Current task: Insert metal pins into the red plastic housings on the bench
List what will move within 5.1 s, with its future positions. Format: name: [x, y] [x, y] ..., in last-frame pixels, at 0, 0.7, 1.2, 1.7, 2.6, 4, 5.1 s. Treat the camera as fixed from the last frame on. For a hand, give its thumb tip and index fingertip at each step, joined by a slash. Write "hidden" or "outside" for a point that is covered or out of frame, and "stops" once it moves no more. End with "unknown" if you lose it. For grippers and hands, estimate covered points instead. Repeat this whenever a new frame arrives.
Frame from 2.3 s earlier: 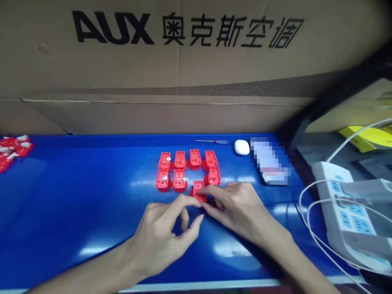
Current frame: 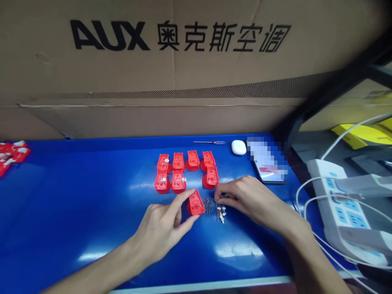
red plastic housing: [196, 204] [195, 202] [195, 204] [195, 204] [198, 233] [196, 225] [193, 214]
springlike metal pin: hidden [200, 208] [198, 213] [203, 201] [206, 220] [205, 216] [204, 220]
left hand: [193, 217]/[193, 191] [194, 221]/[196, 211] [188, 216]/[194, 214] [199, 227]/[193, 189] [198, 249]/[197, 218] [198, 241]/[196, 214] [194, 228]/[191, 205]
right hand: [217, 199]/[221, 206] [206, 210]/[201, 210] [204, 218]/[199, 212] [203, 205]/[204, 204] [204, 229]/[203, 218] [197, 228]/[210, 222] [212, 196]/[214, 199]

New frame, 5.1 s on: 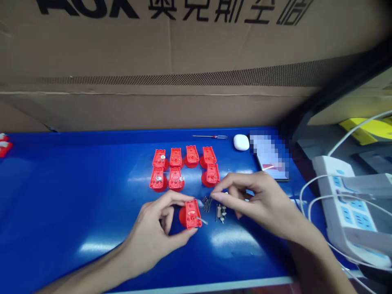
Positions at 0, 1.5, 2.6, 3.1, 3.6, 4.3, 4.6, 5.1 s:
small white plastic cap: hidden [210, 218] [213, 208] [213, 204] [212, 208] [212, 210] [205, 214] [207, 218]
left hand: [192, 229]/[188, 204] [189, 226]/[194, 220] [146, 191]/[140, 197] [145, 190]/[143, 198] [172, 202]/[181, 189] [171, 200]/[180, 189] [186, 220]/[189, 210] [196, 222]/[205, 216]
right hand: [213, 198]/[214, 199] [212, 228]/[218, 221] [216, 215]/[213, 206] [216, 210]/[212, 203] [215, 212]/[212, 208] [216, 214]/[213, 209] [210, 217]/[207, 215] [210, 218]/[208, 219]

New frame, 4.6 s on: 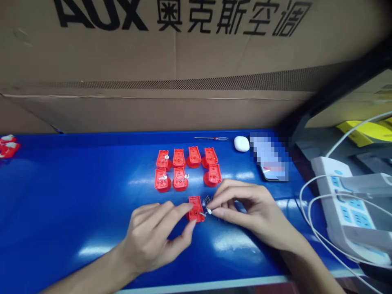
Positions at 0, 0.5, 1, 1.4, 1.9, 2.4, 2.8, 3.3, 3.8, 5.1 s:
small white plastic cap: [209, 211] [210, 215] [210, 217] [209, 218] [208, 219] [207, 220] [208, 221] [207, 220] [206, 218] [205, 214]
left hand: [189, 217]/[192, 208] [200, 220]/[208, 213] [200, 219]/[207, 216] [199, 219]/[205, 219] [200, 219]/[205, 221] [199, 218]/[207, 220] [200, 218]/[207, 221] [199, 218]/[205, 220] [196, 223]/[201, 201] [192, 216]/[199, 196]
right hand: [214, 213]/[210, 212] [213, 215]/[212, 216] [213, 221]/[213, 222] [210, 227]/[205, 224] [207, 225]/[204, 222] [209, 227]/[204, 223] [208, 229]/[208, 226] [208, 227]/[204, 222] [208, 228]/[204, 216] [206, 199]/[210, 199]

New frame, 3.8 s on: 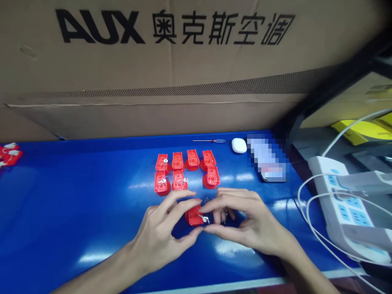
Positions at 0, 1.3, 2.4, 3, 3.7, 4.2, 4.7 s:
small white plastic cap: [206, 220] [205, 216] [204, 211] [206, 215] [204, 214] [213, 209] [210, 209]
left hand: [196, 225]/[200, 203] [192, 218]/[199, 198] [196, 220]/[194, 197] [190, 221]/[195, 201] [189, 219]/[193, 200] [189, 221]/[196, 203] [197, 226]/[192, 200]
right hand: [208, 230]/[203, 217] [206, 201]/[209, 201] [210, 224]/[214, 222] [207, 222]/[202, 227] [202, 225]/[198, 224] [203, 225]/[197, 219] [209, 228]/[196, 217]

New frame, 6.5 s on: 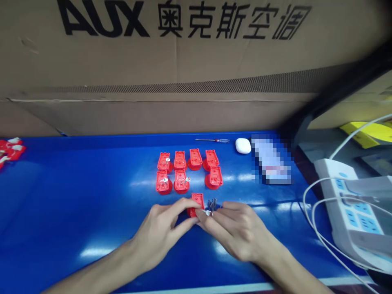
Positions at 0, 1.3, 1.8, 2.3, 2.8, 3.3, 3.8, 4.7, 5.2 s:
red plastic housing: [197, 205] [197, 180] stops
red plastic housing: [214, 178] [214, 178] [214, 178] [214, 178] [215, 177] [217, 178] [219, 203] [192, 218] [192, 218]
small white plastic cap: [208, 213] [207, 181] stops
left hand: [195, 219]/[200, 211] [187, 210]/[194, 207] [188, 212]/[194, 209] [190, 215]/[196, 212] [188, 216]/[196, 212] [187, 214]/[195, 210] [196, 229]/[199, 202] [194, 226]/[201, 204] [195, 226]/[202, 204]
right hand: [208, 222]/[202, 223] [213, 192]/[201, 185] [213, 194]/[199, 182] [216, 193]/[212, 186] [217, 185]/[216, 180] [220, 186]/[220, 180] [225, 216]/[226, 210] [231, 188]/[225, 185] [216, 203]/[219, 201]

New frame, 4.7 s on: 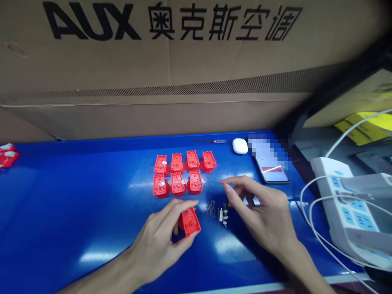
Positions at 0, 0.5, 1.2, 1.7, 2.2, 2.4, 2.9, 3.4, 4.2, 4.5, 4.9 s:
red plastic housing: [190, 221] [190, 221] [191, 223] [191, 223] [191, 222] [191, 223] [193, 225] [191, 225] [191, 230] stops
springlike metal pin: hidden hidden hidden hidden [212, 215] [211, 213] [207, 216] [211, 226] [208, 231] [203, 230] [200, 231]
left hand: [192, 229]/[199, 207] [194, 229]/[200, 207] [195, 231]/[201, 208] [195, 231]/[201, 207] [195, 230]/[201, 206] [195, 232]/[202, 208] [195, 233]/[203, 204] [193, 234]/[196, 205] [199, 240]/[198, 207] stops
right hand: [228, 190]/[222, 187] [214, 205]/[217, 203] [221, 226]/[222, 206] [220, 219]/[223, 207] [212, 226]/[215, 210] [214, 223]/[211, 208] [213, 222]/[206, 217] [210, 230]/[211, 230] [208, 235]/[205, 235] [207, 234]/[209, 237] [205, 233]/[218, 240]

